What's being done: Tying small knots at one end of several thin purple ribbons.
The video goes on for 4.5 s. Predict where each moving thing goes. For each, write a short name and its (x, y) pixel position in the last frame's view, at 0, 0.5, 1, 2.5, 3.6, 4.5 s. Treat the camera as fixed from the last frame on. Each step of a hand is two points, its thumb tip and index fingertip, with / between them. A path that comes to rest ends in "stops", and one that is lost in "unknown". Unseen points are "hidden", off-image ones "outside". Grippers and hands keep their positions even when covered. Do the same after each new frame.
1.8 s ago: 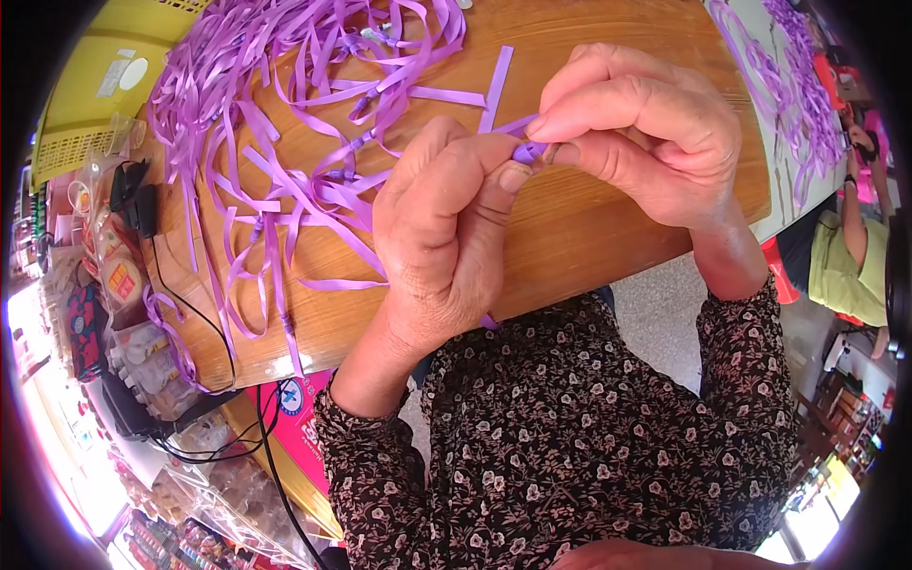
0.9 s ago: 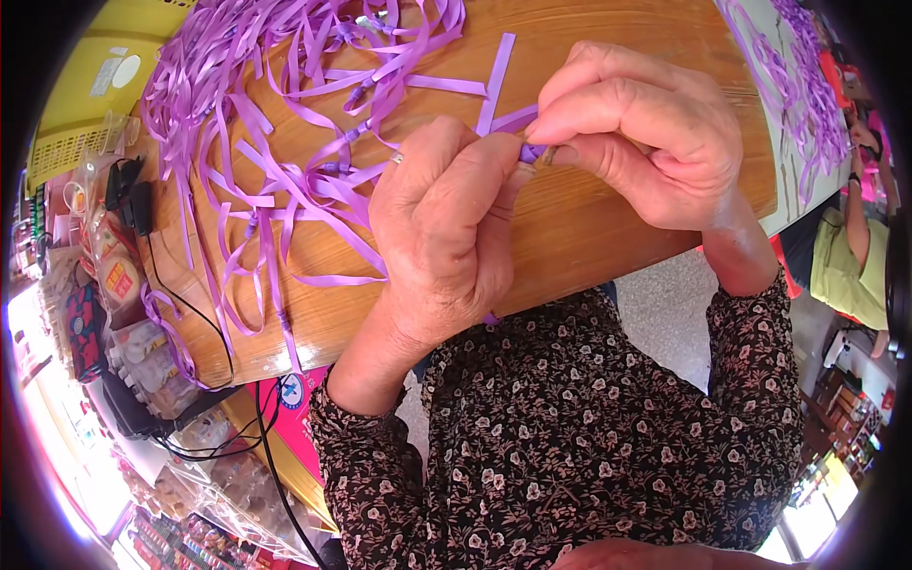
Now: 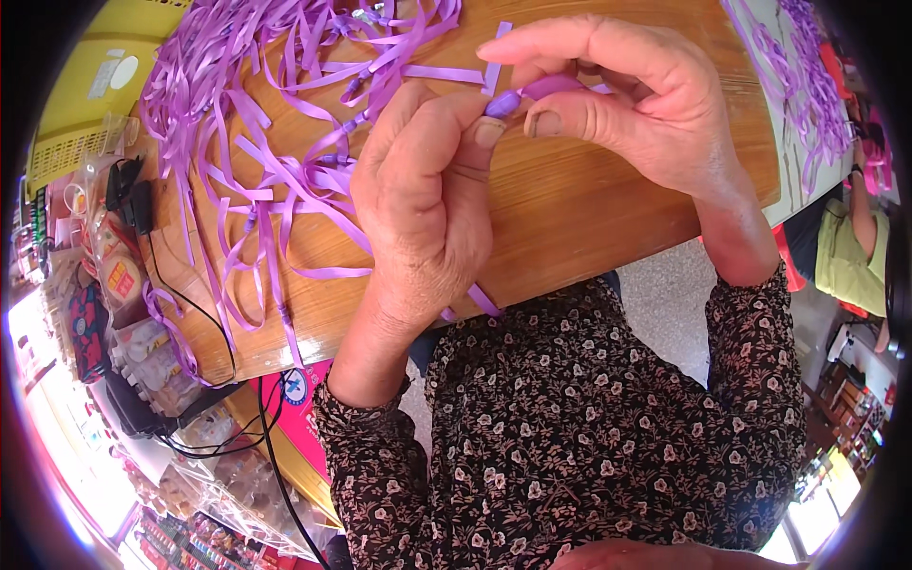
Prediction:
thin purple ribbon with bead: (503, 105) (509, 121) (451, 131) (404, 208) hidden hidden
thin purple ribbon with bead: hidden hidden hidden (318, 84) (353, 25) (527, 6)
left hand: (487, 121)/(490, 108) (499, 130)/(503, 119) (465, 128)/(472, 123) (214, 125)/(219, 98) (211, 137)/(195, 132) (479, 5)/(474, 5)
right hand: (546, 111)/(515, 58) (544, 116)/(525, 87) (505, 135)/(499, 107) (387, 113)/(372, 94) outside (604, 27)/(590, 10)

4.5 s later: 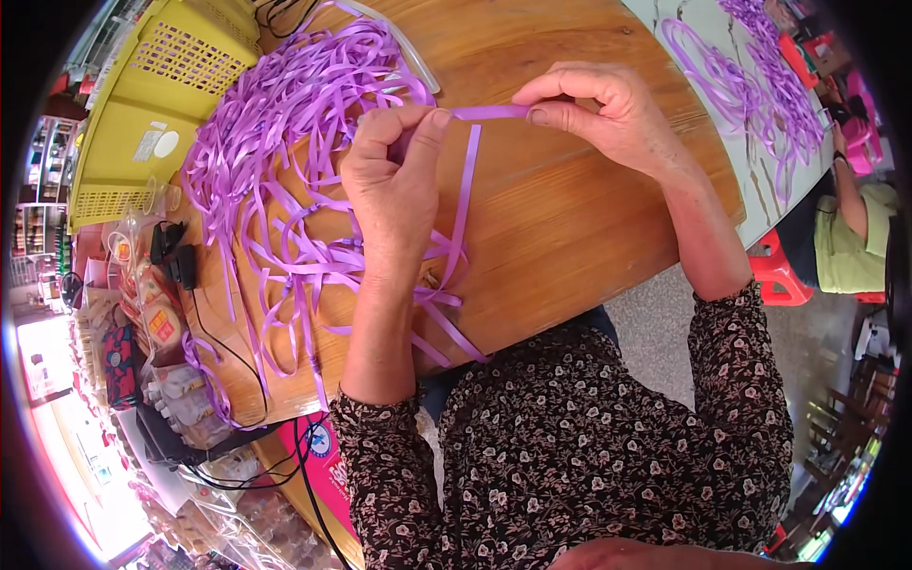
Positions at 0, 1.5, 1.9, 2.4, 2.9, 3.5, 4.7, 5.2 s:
thin purple ribbon with bead: (477, 113) (527, 117) (506, 135) (502, 114) (495, 122) (495, 142) (506, 131) (505, 132)
left hand: (443, 118)/(439, 118) (504, 136)/(504, 128) (473, 121)/(474, 121) (502, 133)/(498, 118) (492, 132)/(492, 130) (495, 140)/(496, 138) (505, 137)/(501, 135) (509, 141)/(497, 131)
right hand: (539, 115)/(526, 104) (576, 109)/(543, 105) (564, 154)/(527, 150) (525, 131)/(497, 106) (517, 140)/(498, 109) (532, 152)/(504, 132) (531, 118)/(526, 105) (538, 141)/(533, 136)

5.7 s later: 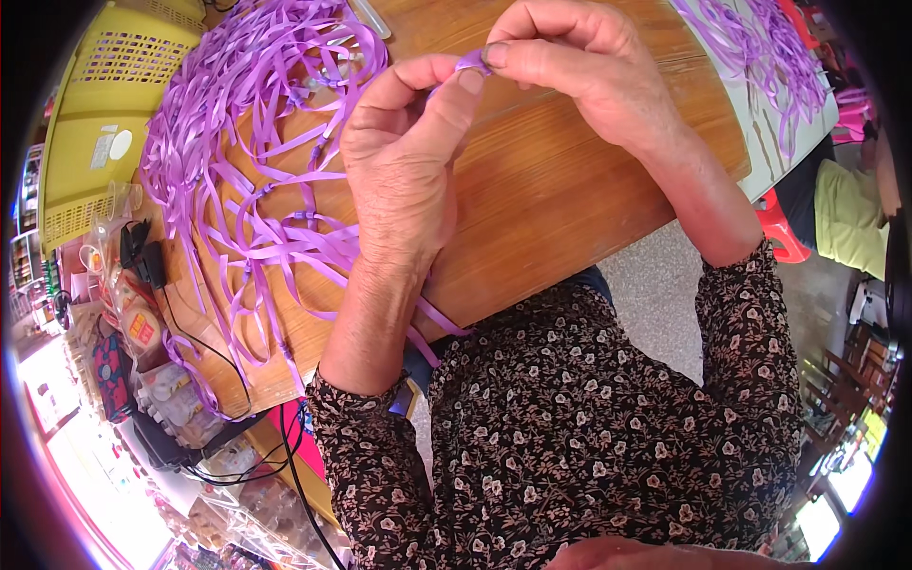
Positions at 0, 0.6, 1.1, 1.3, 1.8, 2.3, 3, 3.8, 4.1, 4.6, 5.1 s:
thin purple ribbon with bead: (472, 63) (461, 65) (459, 65) (460, 59) (456, 66) (473, 70) (490, 75) (451, 67) (463, 66) (454, 72) (470, 42)
left hand: (469, 76)/(458, 64) (459, 87)/(449, 67) (449, 88)/(446, 64) (442, 84)/(441, 63) (449, 91)/(448, 63) (468, 87)/(467, 61) (460, 76)/(472, 68) (411, 65)/(419, 64) (420, 73)/(427, 74) (418, 77)/(422, 77) (456, 82)/(455, 73)
right hand: (508, 73)/(498, 72) (494, 50)/(480, 66) (495, 57)/(475, 48) (499, 55)/(486, 41) (509, 76)/(498, 53) (509, 65)/(510, 50) (502, 92)/(468, 18) (504, 56)/(505, 45) (507, 69)/(498, 32) (498, 61)/(493, 52) outside

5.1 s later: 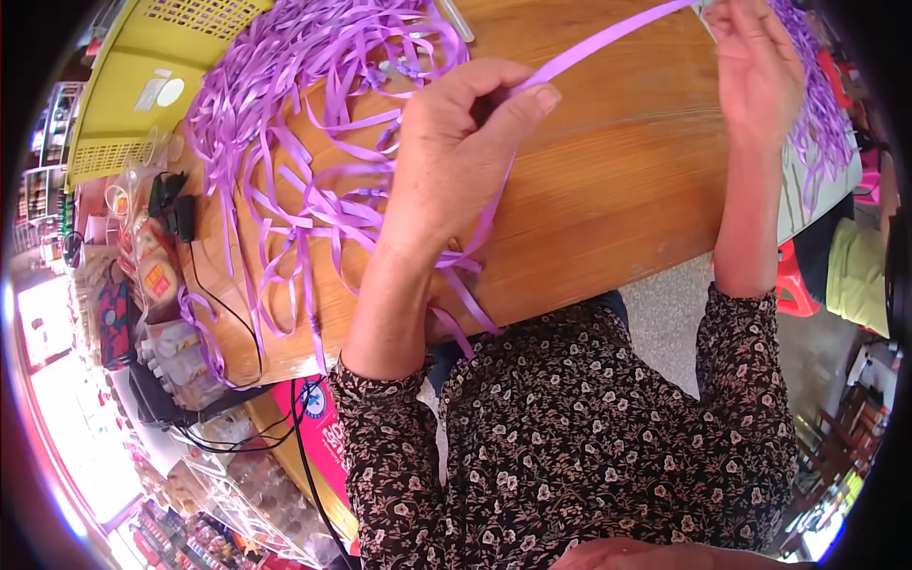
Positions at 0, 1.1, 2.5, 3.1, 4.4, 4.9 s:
thin purple ribbon with bead: (556, 66) (486, 120) (509, 71) (537, 94) (530, 84) (523, 75)
left hand: (541, 99)/(538, 90) (325, 57)/(348, 37) (465, 76)/(459, 54) (523, 101)/(529, 106) (505, 88)/(500, 83) (517, 99)/(518, 82)
right hand: (751, 10)/(746, 13) (528, 134)/(498, 127) (575, 79)/(562, 65) (573, 85)/(563, 72) (558, 105)/(525, 82) (543, 99)/(514, 65)

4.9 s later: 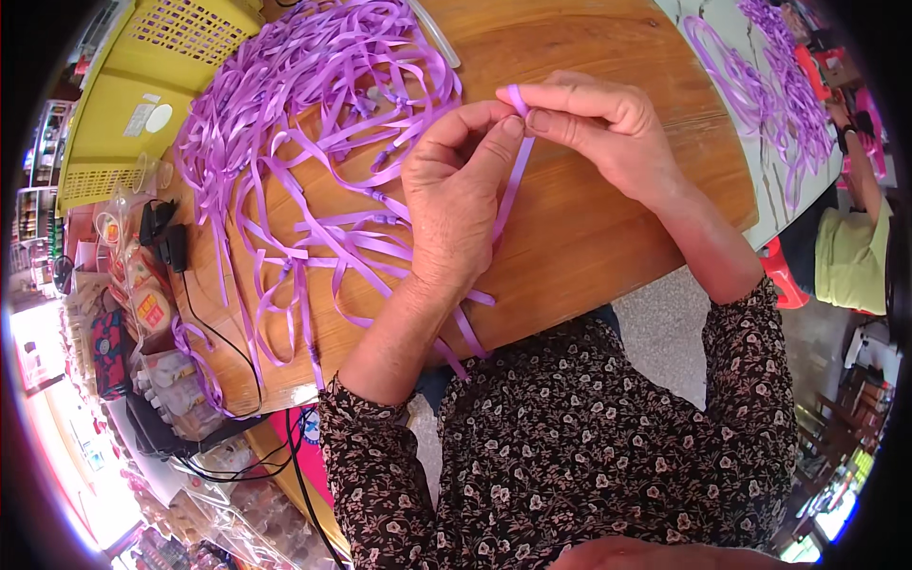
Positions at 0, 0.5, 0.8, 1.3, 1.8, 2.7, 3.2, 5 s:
thin purple ribbon with bead: (517, 100) (528, 103) (517, 109) (506, 116) (518, 103) (511, 113) (510, 132) (522, 117)
left hand: (512, 124)/(513, 107) (505, 121)/(509, 117) (492, 118)/(498, 123) (471, 120)/(470, 116) (491, 115)/(487, 106) (507, 124)/(512, 118) (514, 135)/(520, 135) (510, 127)/(516, 116)
right hand: (536, 123)/(508, 90) (547, 121)/(518, 84) (551, 106)/(530, 73) (552, 117)/(550, 104) (550, 126)/(514, 100) (541, 128)/(522, 101) (542, 111)/(520, 103) (559, 120)/(552, 103)

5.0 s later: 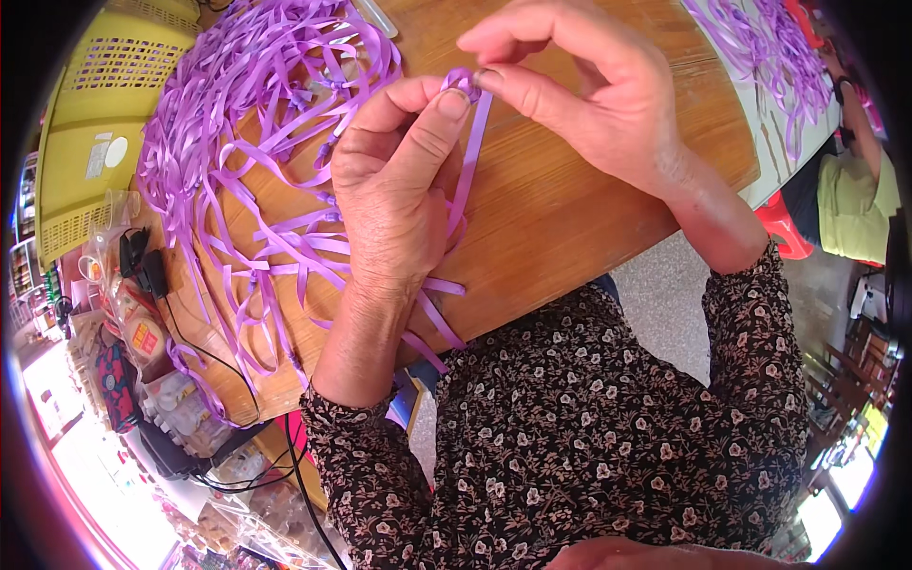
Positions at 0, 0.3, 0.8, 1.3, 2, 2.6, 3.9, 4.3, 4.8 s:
thin purple ribbon with bead: (459, 81) (452, 88) (484, 82) (481, 72) (456, 84) (447, 80) (355, 96) (347, 124) (310, 196)
left hand: (450, 95)/(457, 81) (454, 96)/(457, 79) (471, 111)/(470, 84) (452, 100)/(455, 94) (417, 102)/(417, 95) (400, 89)/(403, 83) (259, 216)/(253, 196) (277, 229)/(260, 189) (347, 231)/(315, 150)
right hand: (504, 78)/(489, 59) (504, 71)/(493, 62) (526, 69)/(527, 65) (524, 71)/(509, 46) (511, 59)/(508, 51) (507, 67)/(510, 47) outside outside (400, 208)/(335, 176)

